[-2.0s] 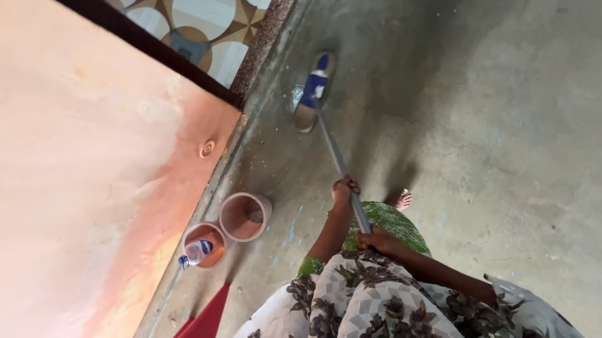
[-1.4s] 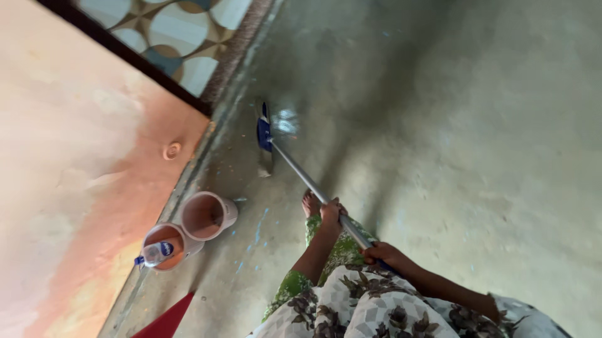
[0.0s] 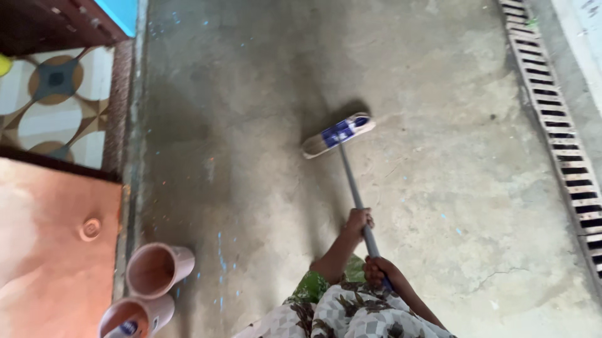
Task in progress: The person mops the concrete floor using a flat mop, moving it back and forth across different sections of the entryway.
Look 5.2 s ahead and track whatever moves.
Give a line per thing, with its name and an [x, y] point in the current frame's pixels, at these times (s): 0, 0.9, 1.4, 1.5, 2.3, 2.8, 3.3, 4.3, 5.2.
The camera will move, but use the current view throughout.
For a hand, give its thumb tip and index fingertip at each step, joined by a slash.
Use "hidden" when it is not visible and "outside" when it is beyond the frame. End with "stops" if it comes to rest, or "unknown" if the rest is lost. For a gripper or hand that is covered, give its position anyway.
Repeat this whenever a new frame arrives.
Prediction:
flat mop with blue and beige head and grey pole: [339, 136] [339, 96] [327, 31] [323, 22] outside outside outside outside outside
left hand: [374, 206]/[372, 210] [376, 171]/[373, 177] [359, 102]/[355, 106] [356, 92]/[352, 97] [359, 51]/[360, 56] [358, 4]/[360, 5] outside outside outside
right hand: [369, 257]/[370, 262] [371, 199]/[377, 204] [352, 123]/[352, 125] [345, 113]/[345, 116] [362, 65]/[358, 62] [347, 4]/outside outside outside outside

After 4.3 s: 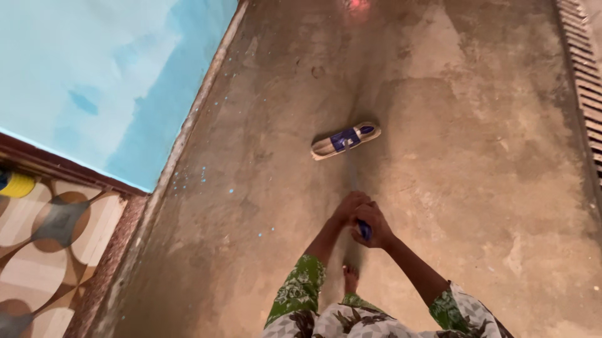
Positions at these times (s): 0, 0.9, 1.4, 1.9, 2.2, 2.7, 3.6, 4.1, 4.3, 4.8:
flat mop with blue and beige head and grey pole: [346, 141] [344, 182] [333, 200] [342, 157] [343, 141] [332, 186] [342, 164] [353, 148] [352, 143] [346, 133]
left hand: [371, 213]/[373, 206] [377, 240]/[374, 238] [363, 301]/[354, 300] [371, 260]/[369, 257] [375, 224]/[371, 222] [355, 276]/[352, 272] [375, 275]/[373, 271] [398, 259]/[391, 255] [395, 257]/[387, 253] [383, 246]/[378, 243]
right hand: [354, 230]/[356, 223] [361, 266]/[364, 263] outside [352, 279]/[354, 277] [363, 245]/[364, 238] [336, 303]/[337, 303] [370, 295]/[374, 294] [388, 274]/[394, 274] [385, 269]/[391, 270] [378, 258]/[377, 256]

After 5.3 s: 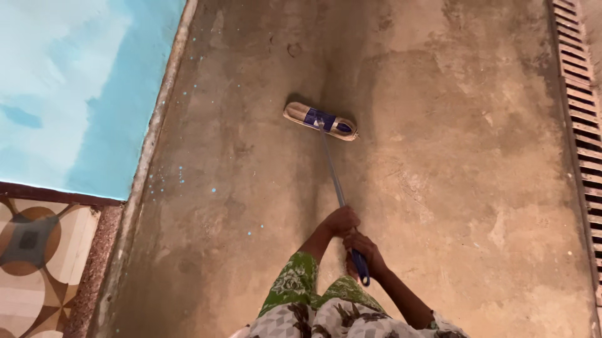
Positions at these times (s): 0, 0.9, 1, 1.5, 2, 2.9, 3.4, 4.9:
flat mop with blue and beige head and grey pole: [321, 121] [332, 151] [333, 155] [322, 112] [300, 33] outside outside outside
left hand: [355, 233]/[354, 228] [389, 227]/[379, 227] [391, 235]/[380, 234] [369, 206]/[364, 206] [341, 126]/[337, 118] [354, 49]/[351, 43] [345, 25]/[343, 21] outside
right hand: [348, 251]/[349, 246] [414, 292]/[429, 295] [415, 294]/[427, 297] [377, 237]/[388, 241] [330, 133]/[332, 135] [347, 23]/[347, 20] [339, 16]/[341, 9] outside

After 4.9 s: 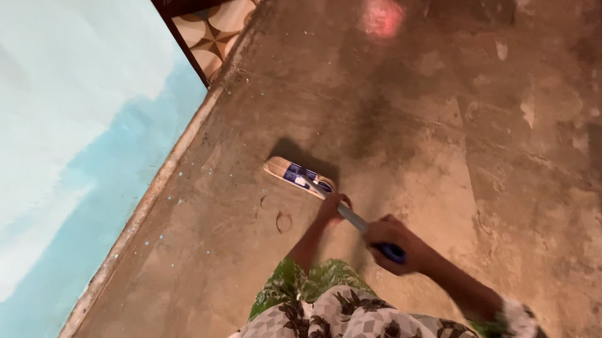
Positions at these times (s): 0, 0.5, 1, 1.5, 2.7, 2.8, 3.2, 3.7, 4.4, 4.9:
flat mop with blue and beige head and grey pole: [301, 177] [384, 215] [371, 223] [207, 291] outside outside outside [187, 324] outside outside
left hand: [350, 211]/[349, 206] [442, 256]/[439, 252] [418, 268]/[414, 261] [303, 293]/[300, 290] [299, 276]/[289, 272] [312, 273]/[301, 265] [317, 276]/[307, 272] [265, 267]/[260, 268] [256, 258]/[250, 260] outside
right hand: [371, 251]/[370, 245] [501, 317]/[507, 317] outside outside [307, 305]/[308, 301] [313, 307]/[317, 299] [323, 312]/[323, 299] [296, 261]/[301, 258] [258, 229]/[262, 230] outside

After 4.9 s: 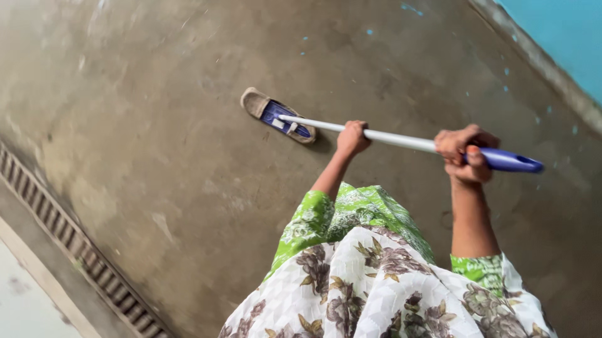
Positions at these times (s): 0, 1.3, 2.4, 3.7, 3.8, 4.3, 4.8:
flat mop with blue and beige head and grey pole: [280, 117] [212, 99] outside outside outside outside outside
left hand: [368, 135]/[366, 133] [287, 103]/[292, 113] [201, 20]/[199, 16] outside outside outside outside
right hand: [473, 152]/[464, 154] [334, 132]/[324, 141] [206, 13]/[195, 12] outside outside outside outside

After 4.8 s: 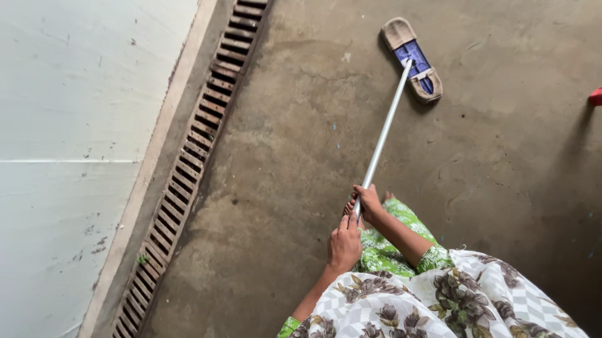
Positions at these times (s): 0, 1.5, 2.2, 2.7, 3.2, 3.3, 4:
flat mop with blue and beige head and grey pole: [411, 61] outside outside outside outside outside outside
left hand: [359, 231]/[353, 212] outside outside outside outside outside outside
right hand: [354, 184]/[360, 186] outside outside outside outside outside outside

